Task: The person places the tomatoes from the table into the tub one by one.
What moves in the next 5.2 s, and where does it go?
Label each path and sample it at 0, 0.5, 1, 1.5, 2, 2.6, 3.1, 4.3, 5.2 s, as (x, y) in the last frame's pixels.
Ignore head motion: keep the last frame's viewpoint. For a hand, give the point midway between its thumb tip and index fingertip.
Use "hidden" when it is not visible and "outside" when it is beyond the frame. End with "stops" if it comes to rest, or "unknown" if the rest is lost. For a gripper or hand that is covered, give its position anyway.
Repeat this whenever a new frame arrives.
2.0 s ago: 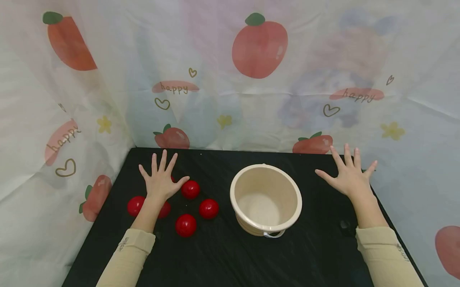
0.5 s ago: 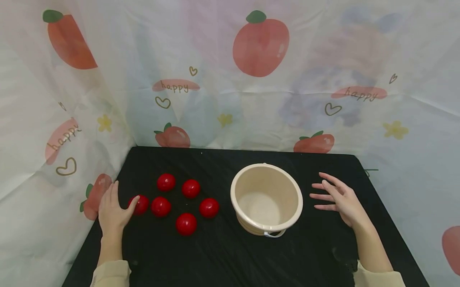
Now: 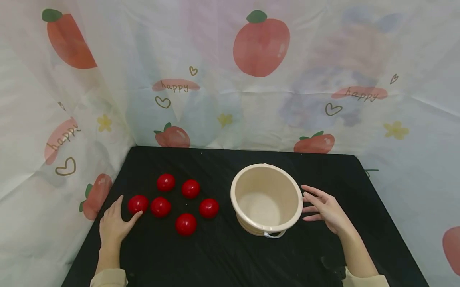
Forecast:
red tomato: (138, 205) (138, 205) (140, 205) (138, 202) (144, 181) (189, 165) (234, 169) (271, 200) (271, 205)
left hand: (141, 202) (147, 203) (150, 202) (147, 199) (154, 179) (198, 164) (243, 169) (280, 200) (277, 205)

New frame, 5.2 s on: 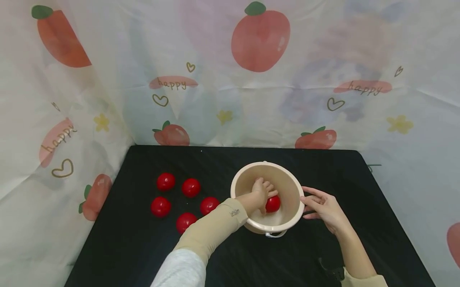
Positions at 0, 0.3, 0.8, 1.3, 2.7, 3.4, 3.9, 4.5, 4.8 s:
red tomato: (161, 206) (161, 206) (161, 206) (161, 206) (161, 206) (159, 207) (172, 190) (222, 172) (249, 178)
left hand: (279, 203) (280, 203) (287, 199) (254, 178) (171, 204) (169, 204) (183, 188) (231, 171) (257, 177)

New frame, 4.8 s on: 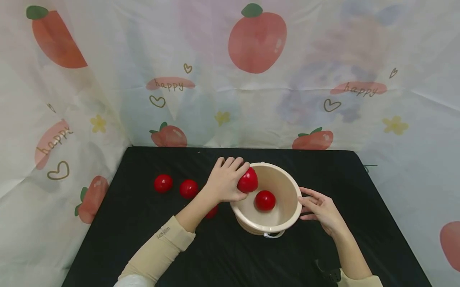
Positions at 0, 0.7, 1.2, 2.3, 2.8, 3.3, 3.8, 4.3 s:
red tomato: (247, 179) (274, 207) (272, 218) (271, 218) stops
left hand: (255, 178) (283, 205) (281, 219) (278, 217) (285, 204) (239, 187) (198, 208) (195, 225)

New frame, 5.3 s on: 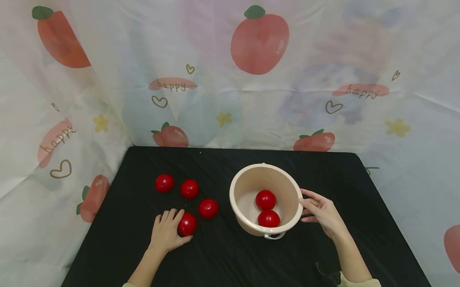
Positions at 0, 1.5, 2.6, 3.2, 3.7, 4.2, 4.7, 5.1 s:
red tomato: (187, 224) (260, 191) (254, 209) (252, 211) (248, 215) stops
left hand: (197, 221) (267, 190) (263, 207) (262, 207) (272, 204) (243, 170) (183, 168) (175, 179)

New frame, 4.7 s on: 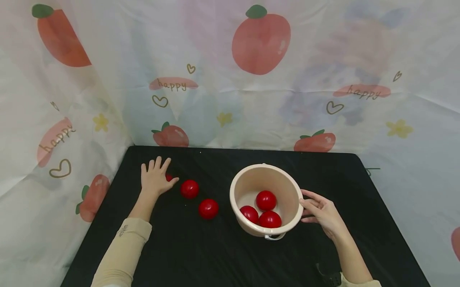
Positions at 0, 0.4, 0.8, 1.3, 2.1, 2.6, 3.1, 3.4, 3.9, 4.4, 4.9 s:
red tomato: (167, 180) (167, 180) (165, 183) (166, 182) (211, 157) (253, 175) (264, 192) (262, 198) (256, 201) (252, 199) (250, 197)
left hand: (184, 168) (175, 179) (174, 181) (176, 179) (218, 156) (261, 173) (271, 191) (269, 197) (264, 199) (262, 195) (269, 192)

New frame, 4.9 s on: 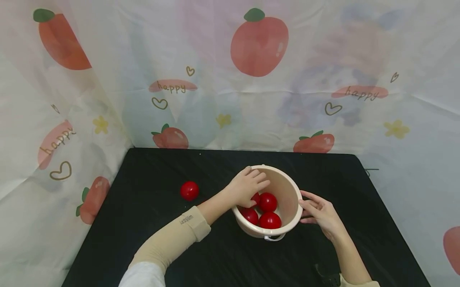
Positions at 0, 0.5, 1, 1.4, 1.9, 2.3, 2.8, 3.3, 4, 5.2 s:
red tomato: (190, 191) (190, 191) (190, 191) (190, 191) (191, 190) (190, 190) (191, 189) (202, 177) (243, 173) (278, 206)
left hand: (269, 193) (234, 178) (203, 192) (198, 190) (201, 189) (200, 189) (201, 188) (212, 176) (252, 172) (287, 205)

